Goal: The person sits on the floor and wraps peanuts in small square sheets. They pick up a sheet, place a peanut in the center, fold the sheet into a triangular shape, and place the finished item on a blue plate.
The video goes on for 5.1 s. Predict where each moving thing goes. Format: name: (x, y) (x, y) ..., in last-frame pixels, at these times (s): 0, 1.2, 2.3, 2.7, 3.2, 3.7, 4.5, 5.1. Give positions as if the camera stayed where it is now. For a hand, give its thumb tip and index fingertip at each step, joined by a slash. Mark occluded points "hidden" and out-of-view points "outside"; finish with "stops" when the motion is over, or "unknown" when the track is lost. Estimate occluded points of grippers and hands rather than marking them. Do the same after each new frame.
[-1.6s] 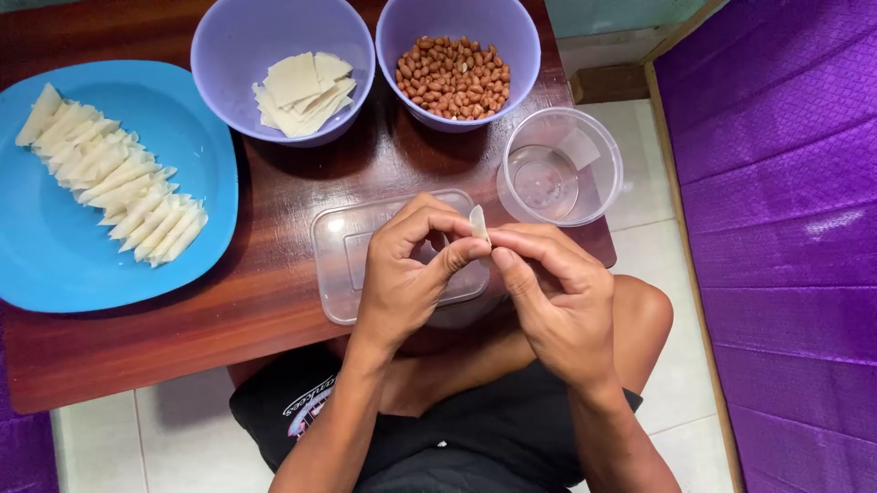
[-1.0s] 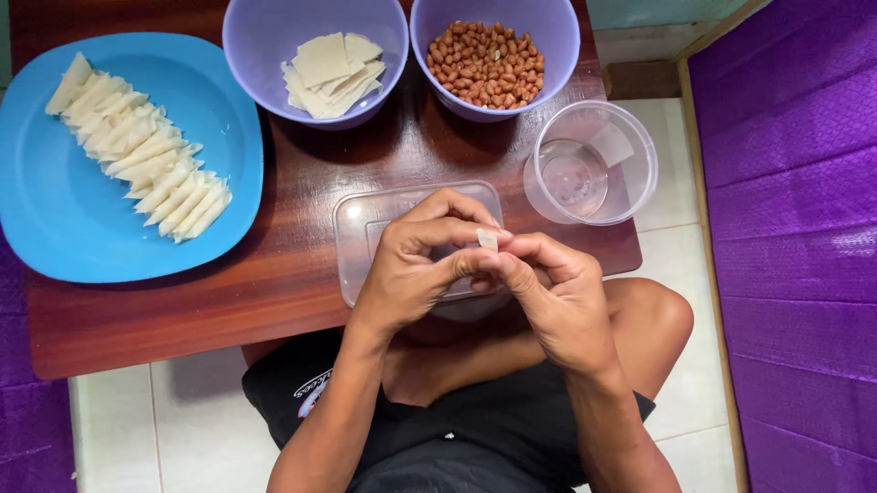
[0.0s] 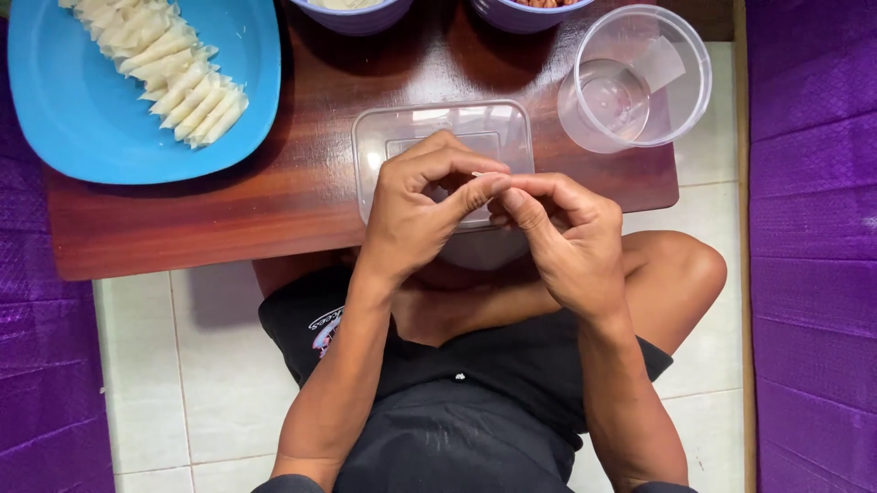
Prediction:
small rolled white wrapper: (482, 175) (107, 72) hidden hidden hidden hidden hidden hidden
left hand: (509, 184)/(504, 167) (106, 103)/(83, 77) (141, 88)/(129, 68) outside (334, 7)/outside (333, 46)/(318, 21) outside (329, 34)/(318, 22)
right hand: (502, 191)/(492, 186) (145, 61)/(135, 54) (301, 27)/outside (361, 84)/(348, 59) (352, 86)/(346, 80) (351, 86)/(341, 78) (363, 101)/(346, 75) (351, 82)/(338, 76)

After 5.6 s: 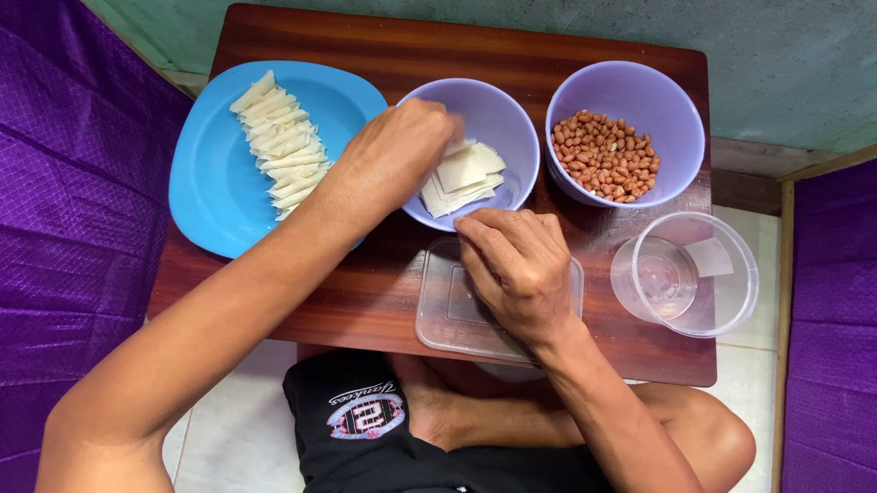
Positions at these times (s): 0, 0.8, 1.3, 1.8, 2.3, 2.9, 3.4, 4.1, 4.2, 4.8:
small stack of square wrapper sheets: (465, 164) (480, 161) (466, 125) (482, 148) (467, 132) (460, 149) (460, 163) (458, 180) (456, 173) (451, 132)
single white wrapper sheet: hidden hidden hidden hidden hidden hidden hidden (470, 168) (471, 175) (532, 159)
left hand: (433, 144)/(437, 149) (452, 180)/(458, 156) (442, 119)/(432, 119) (465, 178)/(459, 155) (447, 135)/(453, 122) (442, 149)/(461, 125) (448, 171)/(465, 142) (445, 174)/(473, 152) (437, 175)/(466, 165) (452, 147)/(465, 105)
right hand: (463, 227)/(455, 222) (461, 228)/(453, 223) (464, 241)/(458, 223) (456, 230)/(449, 228) (463, 246)/(456, 227) (462, 230)/(475, 205) (467, 197)/(480, 172) (488, 190)/(487, 178) (481, 196)/(479, 178) (556, 168)/(553, 160)

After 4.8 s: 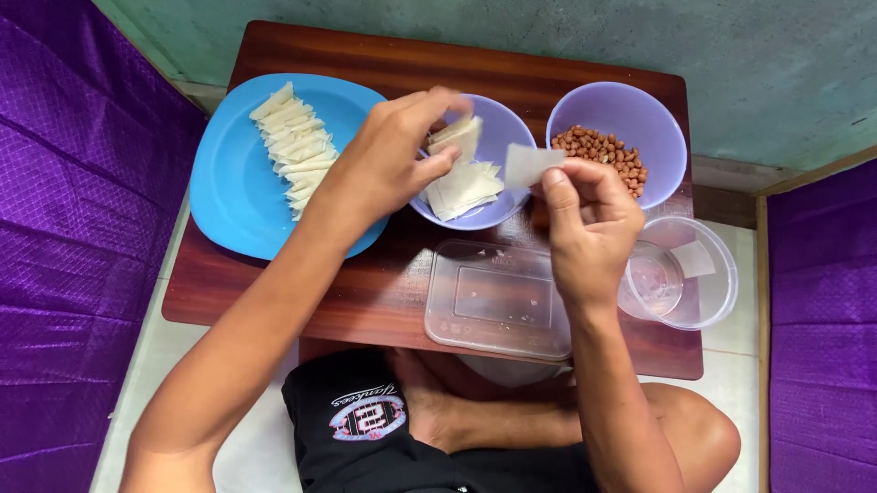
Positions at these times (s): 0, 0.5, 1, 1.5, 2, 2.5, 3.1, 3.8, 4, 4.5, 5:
small stack of square wrapper sheets: (456, 140) (477, 175) (481, 184) (458, 174) stops
single white wrapper sheet: (532, 166) (543, 170) (542, 171) (546, 194) (546, 247) (533, 299) (516, 312) (519, 309) (510, 315) (518, 316) (520, 296)
left hand: (456, 153)/(470, 115) (456, 190)/(456, 171) (456, 209)/(447, 199) (506, 164)/(514, 165) (534, 243)/(534, 234) (524, 299)/(521, 292) (515, 297)/(527, 300) (521, 298)/(525, 305) (513, 296)/(518, 310) (518, 305)/(522, 300) (511, 288)/(515, 284)
right hand: (554, 173)/(552, 167) (557, 175)/(558, 168) (550, 175)/(554, 170) (570, 197)/(573, 189) (560, 273)/(557, 255) (551, 292)/(555, 258) (525, 294)/(524, 291) (525, 292)/(522, 283) (515, 301)/(519, 287) (525, 297)/(526, 288) (537, 285)/(536, 273)

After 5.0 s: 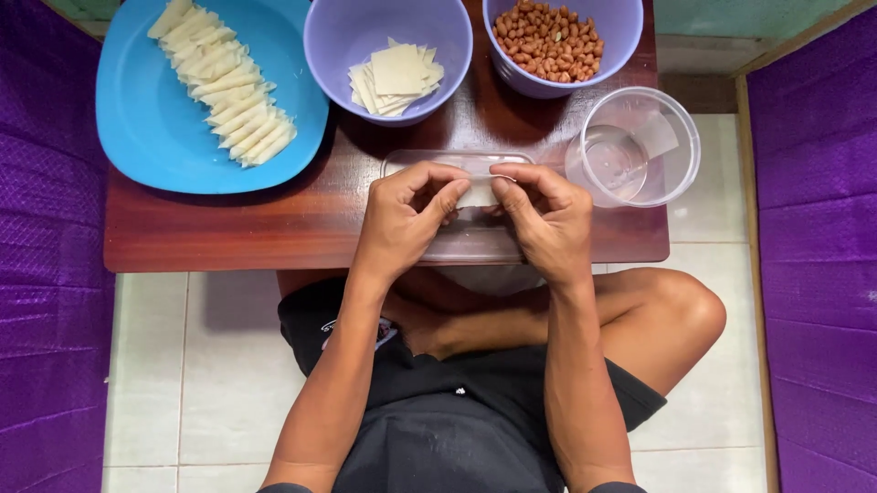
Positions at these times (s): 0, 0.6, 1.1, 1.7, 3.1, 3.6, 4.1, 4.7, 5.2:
single white wrapper sheet: (477, 192) (464, 173) (468, 176) (468, 176) (468, 176) (468, 176) (463, 192) (460, 175) (456, 179)
left hand: (466, 184)/(471, 181) (435, 148)/(449, 145) (478, 145)/(488, 133) (514, 21)/(523, 18) (509, 34)/(520, 29) outside (455, 207)/(450, 199) stops
right hand: (496, 181)/(493, 169) (480, 185)/(477, 173) (537, 173)/(522, 163) (531, 53)/(525, 32) (578, 7)/(569, 16) (525, 97)/(518, 97) (490, 210)/(487, 204) (463, 201)/(459, 196) (465, 205)/(461, 201)

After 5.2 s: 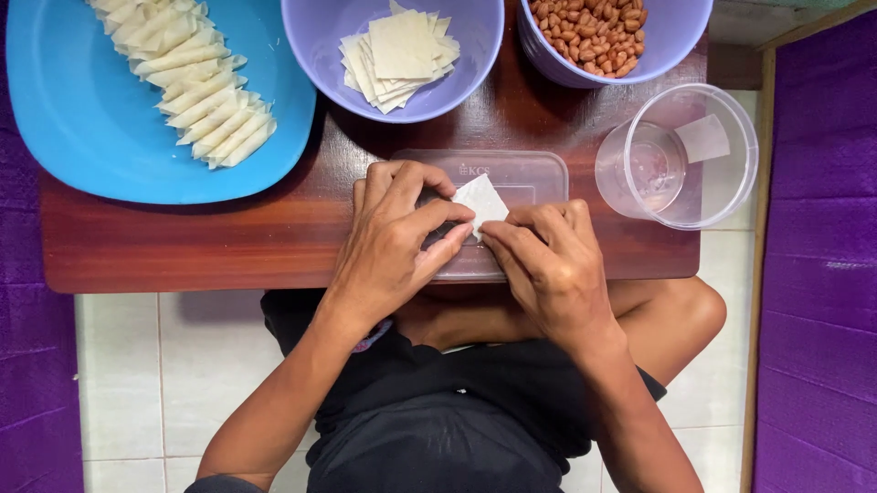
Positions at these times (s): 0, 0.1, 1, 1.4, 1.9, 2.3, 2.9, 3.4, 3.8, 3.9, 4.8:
single white wrapper sheet: (481, 203) (481, 202) (479, 205) (478, 204) (477, 206) (474, 206) (465, 200) (465, 201) (461, 197) stops
left hand: (470, 229)/(465, 223) (472, 234)/(468, 227) (473, 237)/(468, 232) (476, 238)/(472, 228) (474, 236)/(472, 231) (464, 217)/(473, 204) (470, 229)/(467, 220) (466, 227)/(462, 220) (464, 224)/(461, 219) (464, 224)/(460, 217) (442, 194)/(448, 181)
right hand: (490, 232)/(484, 227) (489, 225)/(483, 220) (490, 232)/(481, 234) (488, 229)/(487, 224) (492, 237)/(487, 236) (485, 229)/(479, 226) (478, 227)/(476, 220) (479, 225)/(475, 221) (476, 215)/(473, 212) (476, 213)/(474, 215) (473, 200)/(467, 192)

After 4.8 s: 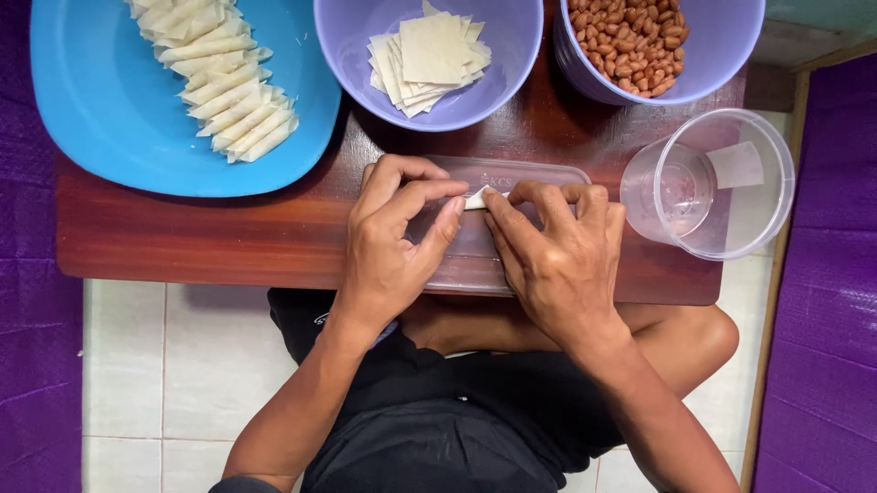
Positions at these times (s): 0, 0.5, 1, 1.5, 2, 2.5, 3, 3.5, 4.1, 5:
single white wrapper sheet: (480, 200) (490, 197) (538, 264) (524, 229) (537, 235) (621, 218) (617, 220) (581, 237) (467, 253) (82, 34)
left hand: (463, 201)/(470, 188) (456, 207)/(468, 191) (545, 283)/(544, 249) (535, 249)/(526, 234) (563, 257)/(543, 240) (623, 244)/(608, 234) (620, 245)/(608, 239) (592, 261)/(578, 247) (462, 274)/(469, 258) (25, 110)/(23, 98)
right hand: (494, 209)/(487, 200) (512, 200)/(503, 194) (540, 265)/(514, 275) (547, 240)/(530, 219) (557, 247)/(545, 232) (607, 246)/(662, 215) (649, 278)/(672, 241) (607, 281)/(600, 254) (497, 263)/(482, 249) (121, 34)/(98, 18)

